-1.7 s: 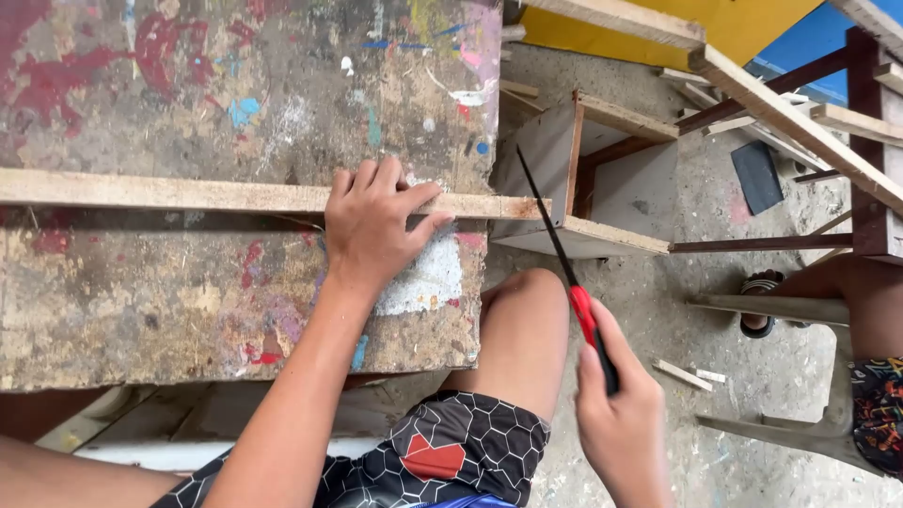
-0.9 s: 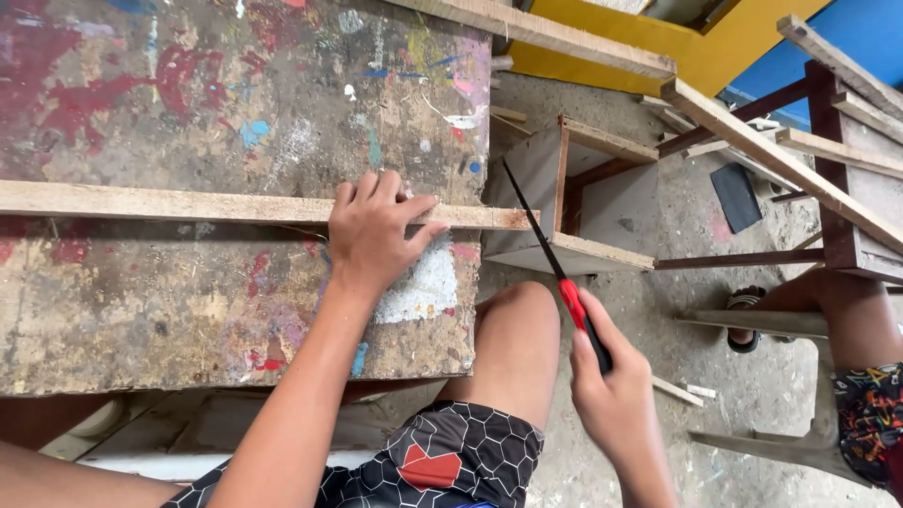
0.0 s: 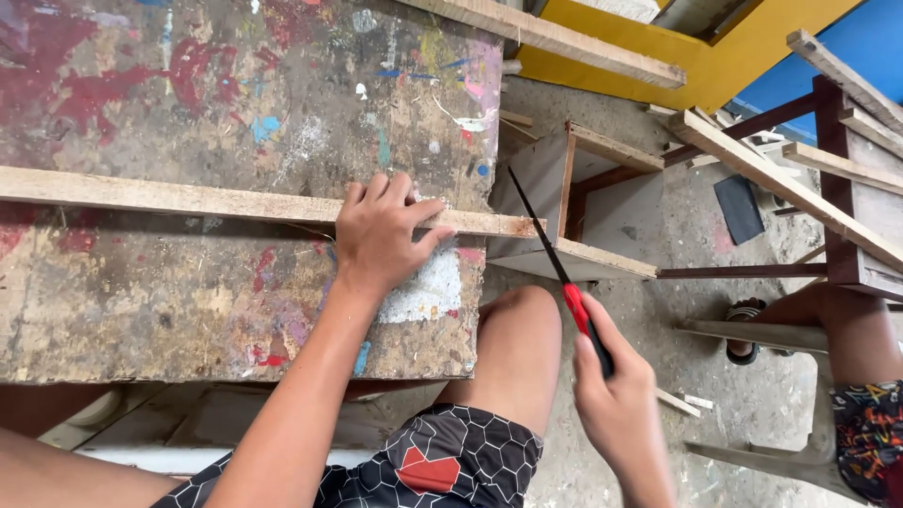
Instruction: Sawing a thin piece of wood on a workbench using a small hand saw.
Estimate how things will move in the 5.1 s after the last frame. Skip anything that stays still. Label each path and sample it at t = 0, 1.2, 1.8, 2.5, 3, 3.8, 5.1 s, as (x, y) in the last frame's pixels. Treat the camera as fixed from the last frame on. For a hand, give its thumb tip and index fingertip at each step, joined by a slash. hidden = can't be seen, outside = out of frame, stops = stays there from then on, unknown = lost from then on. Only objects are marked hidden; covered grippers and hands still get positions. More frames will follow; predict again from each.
small hand saw with red and black handle: (566, 281) (560, 263) (602, 348) (569, 263) (571, 288) (602, 360) (600, 353)
right hand: (578, 342)/(579, 292) (571, 320)/(574, 275) (624, 425)/(625, 372) (584, 322)/(580, 276) (583, 351)/(581, 303) (623, 436)/(618, 387) (623, 429)/(617, 379)

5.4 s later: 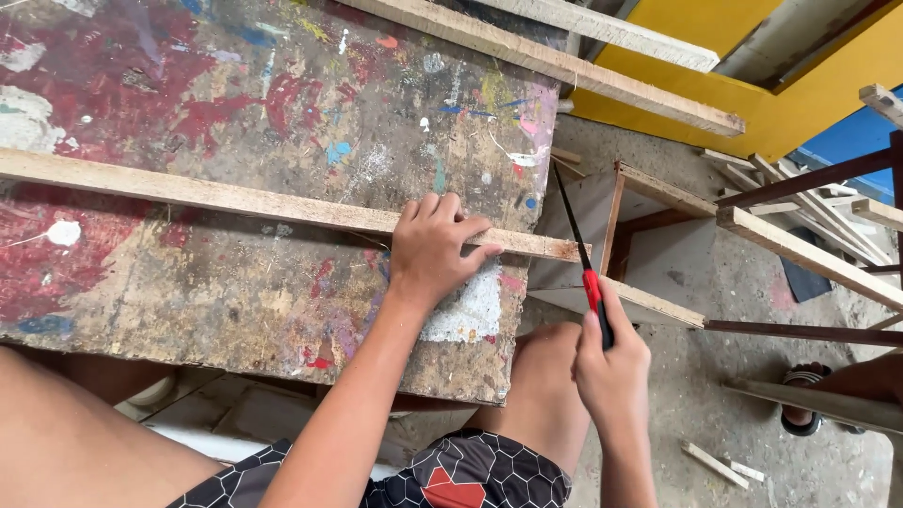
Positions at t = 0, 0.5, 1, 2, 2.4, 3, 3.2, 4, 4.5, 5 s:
small hand saw with red and black handle: (587, 267) (604, 379) (586, 309) (585, 353) (593, 391) (593, 386) (586, 382) (586, 293) (583, 297) (587, 371)
right hand: (594, 318)/(593, 275) (606, 450)/(620, 404) (581, 369)/(596, 326) (574, 418)/(591, 374) (587, 460)/(603, 415) (585, 453)/(601, 408) (578, 445)/(595, 404) (573, 341)/(591, 305) (575, 354)/(592, 317) (580, 436)/(592, 393)

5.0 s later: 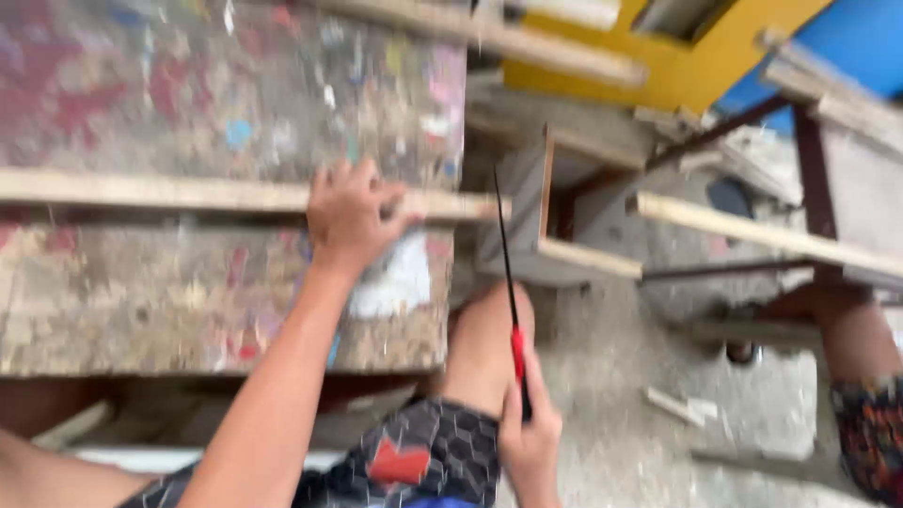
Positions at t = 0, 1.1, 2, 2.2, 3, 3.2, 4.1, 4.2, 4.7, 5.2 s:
small hand saw with red and black handle: (515, 325) (533, 329) (524, 322) (588, 335) (512, 287) (516, 289) (524, 333) (523, 328) (513, 268) (529, 356)
right hand: (514, 386)/(521, 344) (526, 385)/(536, 343) (523, 380)/(534, 344) (564, 389)/(591, 350) (517, 334)/(495, 357) (523, 333)/(502, 358) (534, 380)/(515, 408) (533, 373)/(512, 398) (523, 315)/(508, 341) (536, 405)/(516, 425)

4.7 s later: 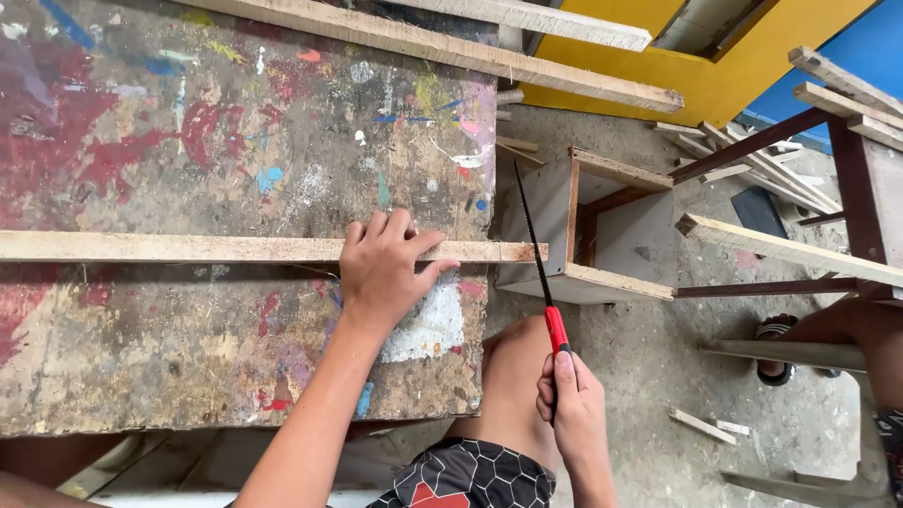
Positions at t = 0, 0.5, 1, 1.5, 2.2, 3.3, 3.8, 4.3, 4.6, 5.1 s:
small hand saw with red and black handle: (549, 303) (566, 393) (542, 289) (580, 431) (545, 286) (555, 342) (574, 371) (540, 267) (535, 235) (552, 257)
right hand: (561, 354)/(545, 381) (576, 448)/(554, 467) (554, 335)/(538, 361) (595, 496)/outside (556, 335)/(542, 358) (563, 395)/(553, 426) (590, 428)/(572, 406) (547, 309)/(544, 294) (544, 270)/(543, 239) (572, 297)/(566, 267)

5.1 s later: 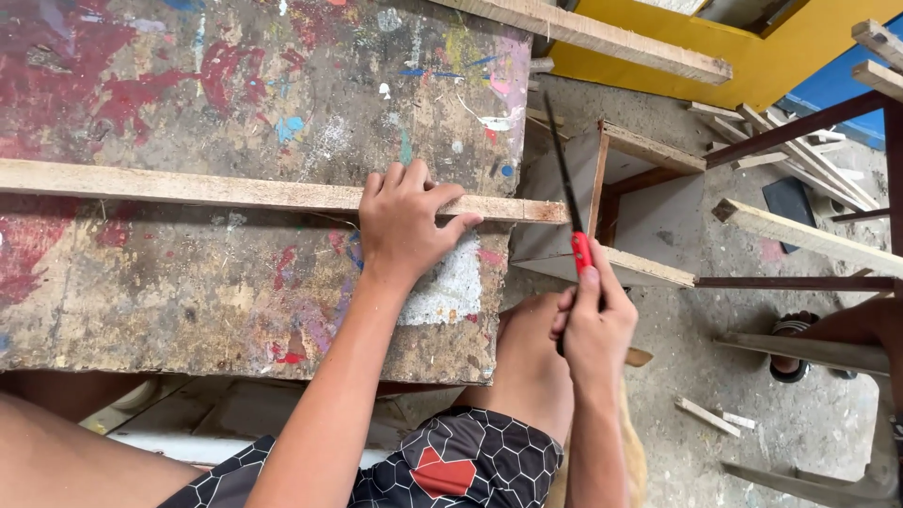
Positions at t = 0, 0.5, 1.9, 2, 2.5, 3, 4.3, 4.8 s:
small hand saw with red and black handle: (577, 229) (572, 243) (666, 395) (621, 328) (567, 265) (565, 247) (579, 329) (562, 238)
right hand: (595, 272)/(591, 240) (584, 287)/(580, 257) (661, 457)/(668, 405) (618, 381)/(632, 345) (574, 311)/(577, 282) (579, 289)/(574, 254) (585, 382)/(589, 340) (573, 281)/(571, 246)

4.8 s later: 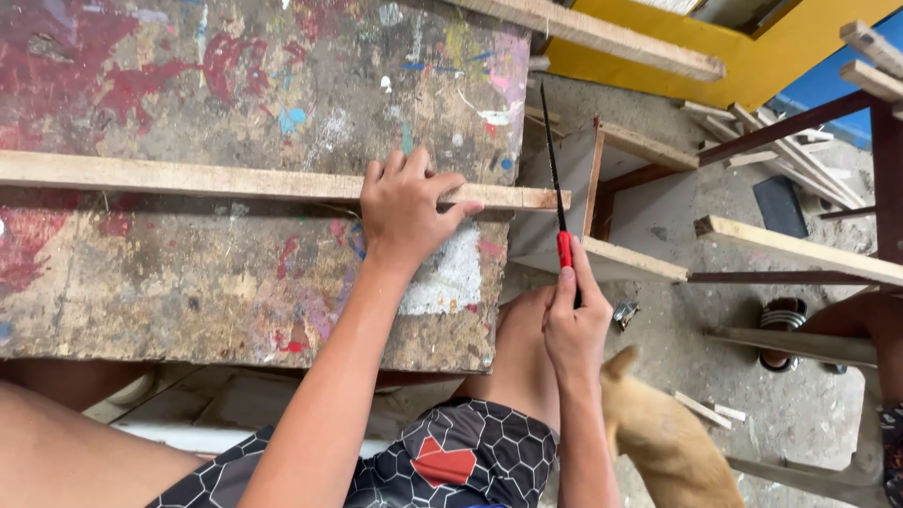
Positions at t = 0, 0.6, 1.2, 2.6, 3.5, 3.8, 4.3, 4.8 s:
small hand saw with red and black handle: (562, 229) (582, 367) (562, 254) (584, 357) (561, 188) (575, 243) (569, 272) (576, 322)
right hand: (573, 270)/(570, 237) (590, 424)/(594, 383) (561, 301)/(571, 266) (596, 409)/(599, 372) (553, 228)/(555, 194) (572, 291)/(586, 255) (572, 319)/(580, 286) (581, 376)/(590, 336)

